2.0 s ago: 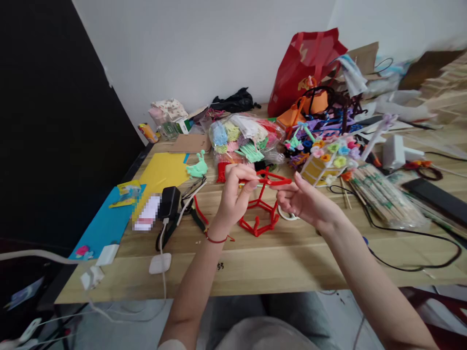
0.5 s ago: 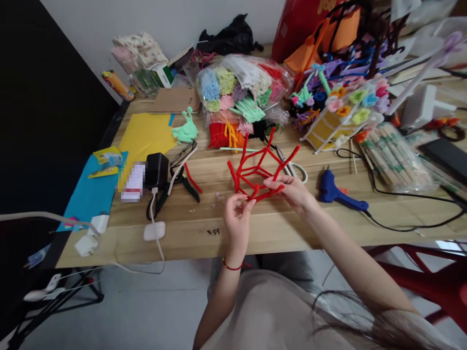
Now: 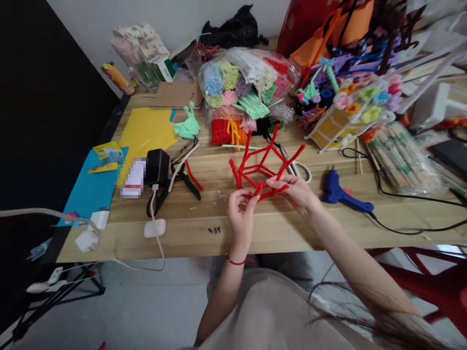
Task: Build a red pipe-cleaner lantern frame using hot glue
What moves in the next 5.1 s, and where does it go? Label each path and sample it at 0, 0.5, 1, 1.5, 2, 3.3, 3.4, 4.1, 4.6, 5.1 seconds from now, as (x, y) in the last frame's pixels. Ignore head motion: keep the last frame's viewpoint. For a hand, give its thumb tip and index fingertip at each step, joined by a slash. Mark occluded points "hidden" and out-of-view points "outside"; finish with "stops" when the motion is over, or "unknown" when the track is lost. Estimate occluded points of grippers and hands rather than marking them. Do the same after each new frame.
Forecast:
left hand: (257, 195)/(249, 194) (258, 194)/(250, 192) (262, 197)/(251, 181) (262, 196)/(245, 175) (260, 195)/(244, 175) (195, 207)/(189, 203) (194, 206)/(189, 204) (184, 207)/(179, 209) (189, 207)/(191, 201) (199, 209)/(198, 206)

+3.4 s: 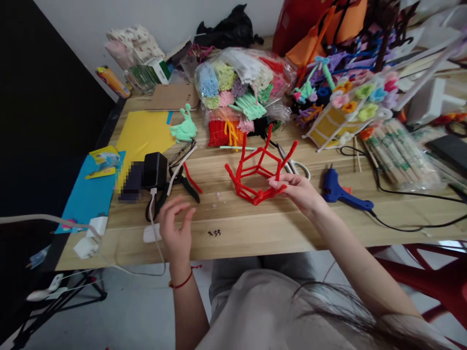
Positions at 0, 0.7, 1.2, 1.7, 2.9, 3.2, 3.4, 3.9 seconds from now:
left hand: (193, 210)/(188, 208) (183, 212)/(179, 213) (189, 211)/(190, 205) (199, 212)/(197, 209) (227, 212)/(224, 214) (216, 205)/(221, 219) (205, 179)/(211, 192) (222, 169)/(220, 173)
right hand: (271, 184)/(270, 182) (271, 184)/(270, 181) (272, 180)/(268, 183) (274, 180)/(269, 183) (279, 179)/(270, 182) stops

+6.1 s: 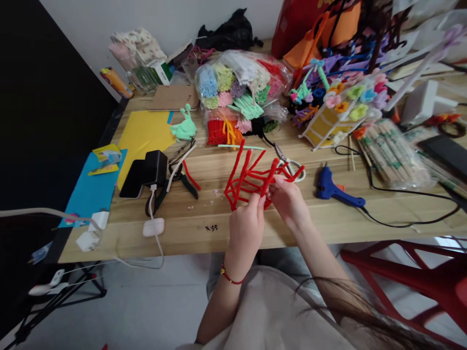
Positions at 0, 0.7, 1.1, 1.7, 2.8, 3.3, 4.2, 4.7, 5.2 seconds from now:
red pipe-cleaner lantern frame: (257, 179) (256, 182) (255, 189) stops
left hand: (263, 201)/(267, 202) (267, 206)/(261, 202) (217, 211)/(222, 206) (227, 208)/(218, 208) (250, 212)/(242, 214) (247, 209)/(238, 207) (266, 236)/(247, 220) (265, 227)/(248, 214) (235, 214)/(243, 209)
right hand: (274, 177)/(269, 182) (274, 182)/(269, 187) (270, 195)/(268, 198) (265, 193)/(271, 214) (270, 221)/(255, 214) (263, 218)/(250, 214) (268, 255)/(268, 249) (269, 231)/(268, 233) (272, 221)/(275, 222)

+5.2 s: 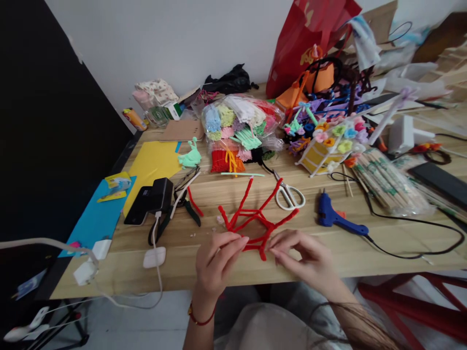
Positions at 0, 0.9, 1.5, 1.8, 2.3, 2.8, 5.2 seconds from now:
left hand: (239, 245)/(247, 240) (220, 257)/(221, 249) (243, 250)/(243, 230) (237, 244)/(242, 238) (237, 246)/(234, 235) (242, 231)/(239, 220) (251, 236)/(273, 219)
right hand: (275, 253)/(278, 255) (306, 215)/(314, 196) (293, 241)/(287, 243) (265, 229)/(269, 242) (263, 244)/(267, 242) (266, 234)/(268, 231) unknown

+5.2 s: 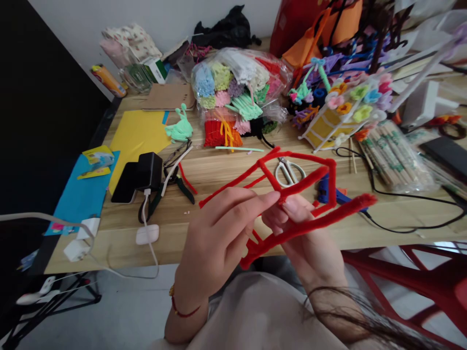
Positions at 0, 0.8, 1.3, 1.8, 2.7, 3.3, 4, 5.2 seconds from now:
red pipe-cleaner lantern frame: (281, 202) (268, 201) (267, 204) (266, 202) (241, 202) (248, 197) (244, 180) (244, 180)
left hand: (249, 216)/(279, 196) (243, 201)/(248, 196) (245, 203)/(255, 183) (249, 201)/(248, 187) (224, 188)/(219, 179) (228, 188)/(226, 177) (248, 198)/(251, 187) (247, 213)/(246, 211)

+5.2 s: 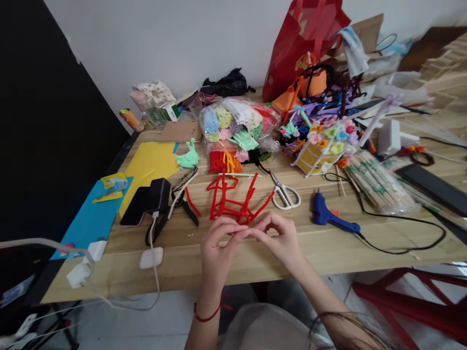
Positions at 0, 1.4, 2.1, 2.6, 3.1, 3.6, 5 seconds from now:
red pipe-cleaner lantern frame: (234, 202) (234, 202) (236, 200) (241, 213) (245, 224) stops
left hand: (248, 232)/(247, 230) (208, 229)/(212, 249) (253, 211)/(241, 194) (249, 245)/(233, 216) (238, 234)/(220, 215) (243, 230)/(253, 225) (264, 234)/(258, 231)
right hand: (247, 232)/(257, 235) (256, 188)/(250, 185) (238, 193)/(234, 192) (251, 227)/(251, 218) (256, 228)/(255, 223) (255, 233)/(253, 225) (261, 231)/(260, 227)

